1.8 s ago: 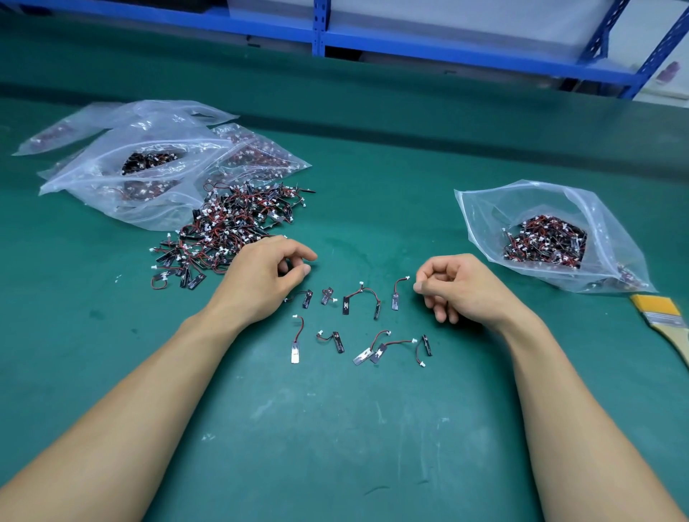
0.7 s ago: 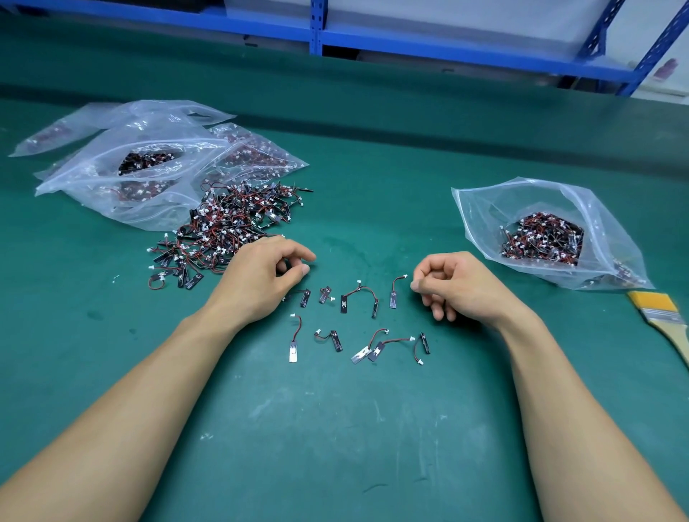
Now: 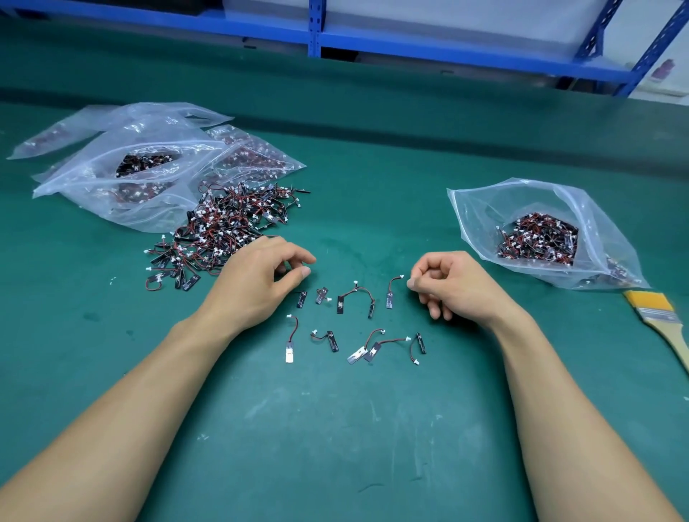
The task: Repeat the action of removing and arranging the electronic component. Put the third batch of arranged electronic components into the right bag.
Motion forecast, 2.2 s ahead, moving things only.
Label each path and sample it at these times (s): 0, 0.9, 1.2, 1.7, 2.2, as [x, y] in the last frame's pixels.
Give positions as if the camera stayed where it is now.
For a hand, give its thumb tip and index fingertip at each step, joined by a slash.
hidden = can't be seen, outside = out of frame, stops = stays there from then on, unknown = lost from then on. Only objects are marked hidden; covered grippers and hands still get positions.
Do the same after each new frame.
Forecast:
bunch of small wired components: [350, 322] [367, 310] [363, 315] [353, 299] [354, 281]
left hand: [306, 269]/[312, 262] [383, 306]/[387, 296] [371, 365]/[379, 283] [375, 298]/[376, 298] [369, 272]/[375, 267]

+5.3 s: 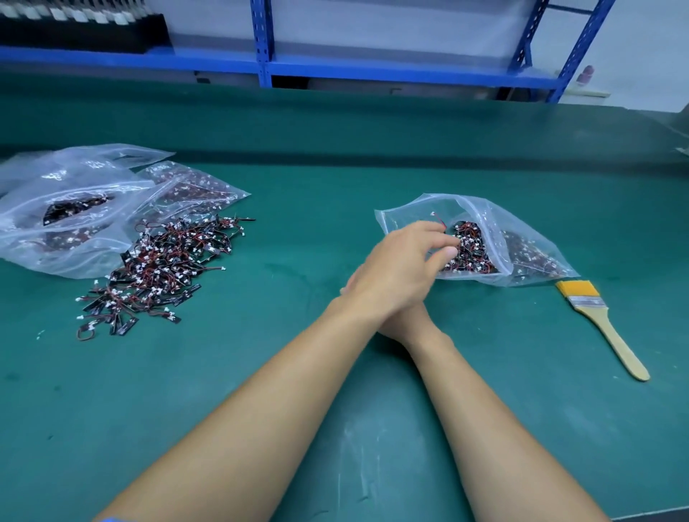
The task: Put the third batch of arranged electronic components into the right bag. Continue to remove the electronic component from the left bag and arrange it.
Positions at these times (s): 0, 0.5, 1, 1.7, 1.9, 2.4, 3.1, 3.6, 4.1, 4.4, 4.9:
small black wired component: hidden hidden hidden hidden hidden hidden [279, 289] [279, 289] [279, 289] [279, 289] [263, 287]
left hand: [448, 250]/[457, 242] [440, 264]/[447, 261] [348, 241]/[349, 242] [319, 315]/[320, 278] [282, 278]/[270, 246] [283, 278]/[278, 253] [262, 244]/[257, 226] [247, 290]/[263, 253] [247, 290]/[253, 261] [249, 291]/[247, 267] [263, 296]/[268, 287]

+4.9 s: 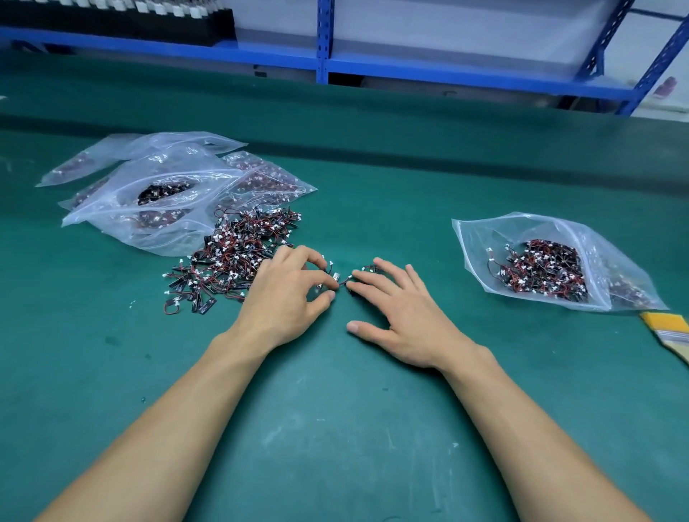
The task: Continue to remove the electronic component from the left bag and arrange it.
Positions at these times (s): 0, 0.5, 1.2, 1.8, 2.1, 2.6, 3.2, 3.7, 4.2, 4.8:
small black wired component: [370, 284] [371, 288] [379, 293] [381, 294] [369, 293] hidden hidden hidden hidden [350, 282]
small black wired component: hidden hidden [394, 272] [398, 273] [398, 273] [398, 273] [392, 281] [388, 288] [380, 283] [384, 289]
small black wired component: hidden hidden hidden hidden hidden [411, 290] hidden hidden [423, 293] [421, 302]
left hand: [333, 291]/[337, 283] [329, 288]/[333, 268] [335, 301]/[340, 290] [380, 319]/[382, 291] [369, 316]/[367, 287] [380, 321]/[376, 295] [399, 338]/[401, 292] [393, 336]/[388, 291] [393, 333]/[386, 287] [336, 285]/[333, 263]
right hand: [349, 321]/[347, 279] [373, 306]/[375, 289] [402, 299]/[398, 279] [393, 295]/[400, 287] [396, 296]/[404, 286] [404, 296]/[408, 286] [424, 290]/[396, 267] [430, 291]/[415, 281] [428, 296]/[420, 298] [421, 302]/[418, 298]

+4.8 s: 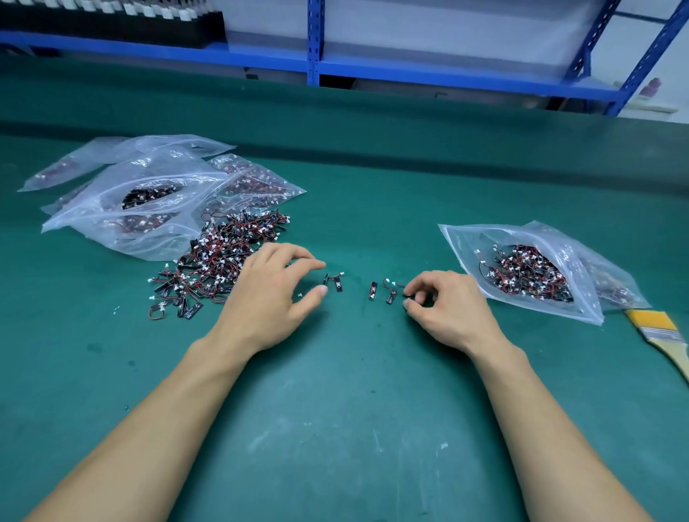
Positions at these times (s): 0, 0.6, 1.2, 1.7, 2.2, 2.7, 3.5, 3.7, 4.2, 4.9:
small black wired component: [283, 275] [284, 274] [295, 262] [304, 253] [331, 272] [348, 297] [338, 287] [310, 282] [301, 282] [301, 282]
small black wired component: hidden hidden hidden hidden [335, 269] [359, 292] [374, 290] [388, 275] [402, 261] [305, 341]
left hand: [323, 287]/[321, 265] [285, 276]/[286, 262] [293, 276]/[299, 271] [296, 271]/[309, 256] [326, 285]/[330, 271] [349, 305]/[345, 284] [332, 294]/[329, 278] [315, 276]/[311, 262] [296, 269]/[305, 255] [283, 267]/[292, 255]
right hand: [410, 303]/[406, 299] [418, 294]/[408, 297] [413, 292]/[409, 298] [413, 292]/[407, 299] [393, 284]/[389, 272] [353, 299]/[356, 292] [373, 297]/[371, 293] [383, 285]/[383, 281] [399, 269]/[401, 263] [309, 349]/[299, 334]

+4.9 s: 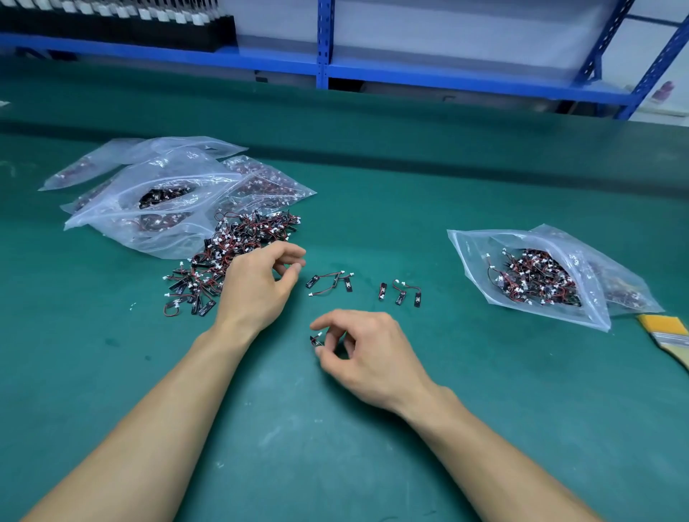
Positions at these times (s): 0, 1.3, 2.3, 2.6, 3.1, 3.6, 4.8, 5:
small black wired component: [312, 282] [321, 335] [321, 343] stops
small black wired component: [317, 340] [355, 324] [352, 334] stops
small black wired component: hidden hidden hidden hidden [350, 275] [367, 293] [384, 352] [384, 352]
small black wired component: hidden hidden hidden hidden [339, 308] [346, 320] [340, 318] [351, 322]
left hand: [294, 267]/[304, 255] [321, 331]/[323, 319] [284, 259]/[301, 246] [285, 245]/[298, 222] [346, 271]/[342, 239] [365, 286]/[357, 252] [359, 288]/[353, 259] [373, 298]/[367, 263]
right hand: [320, 348]/[310, 333] [342, 333]/[352, 318] [349, 313]/[363, 315] [356, 307]/[366, 313] [376, 297]/[373, 272] [377, 284]/[376, 281] [386, 309]/[388, 314] [374, 301]/[373, 288]

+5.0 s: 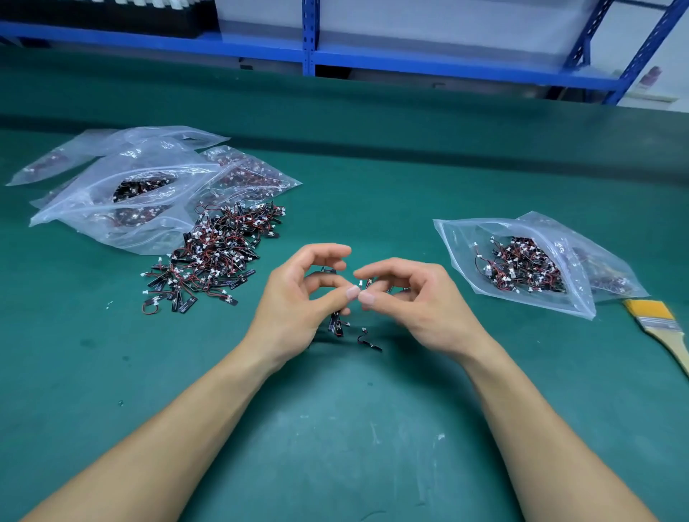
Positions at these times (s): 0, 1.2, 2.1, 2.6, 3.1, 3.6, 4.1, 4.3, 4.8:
small black wired component: [336, 315] [418, 344] stops
small black wired component: hidden hidden [273, 231] [348, 291] [363, 312] [366, 310] [431, 325] [424, 329] [424, 333]
left hand: [358, 291]/[350, 255] [260, 262]/[272, 246] [262, 236]/[273, 226] [343, 282]/[344, 272] [361, 302]/[360, 300] [360, 301]/[362, 294] [326, 292]/[334, 282] [327, 302]/[326, 293] [321, 344]/[317, 306]
right hand: [358, 294]/[357, 280] [383, 287]/[381, 284] [387, 278]/[387, 286] [368, 290]/[366, 281] [365, 309]/[370, 313] [363, 315]/[373, 323] [426, 316]/[434, 328] [421, 326]/[436, 331] [416, 344]/[432, 327]

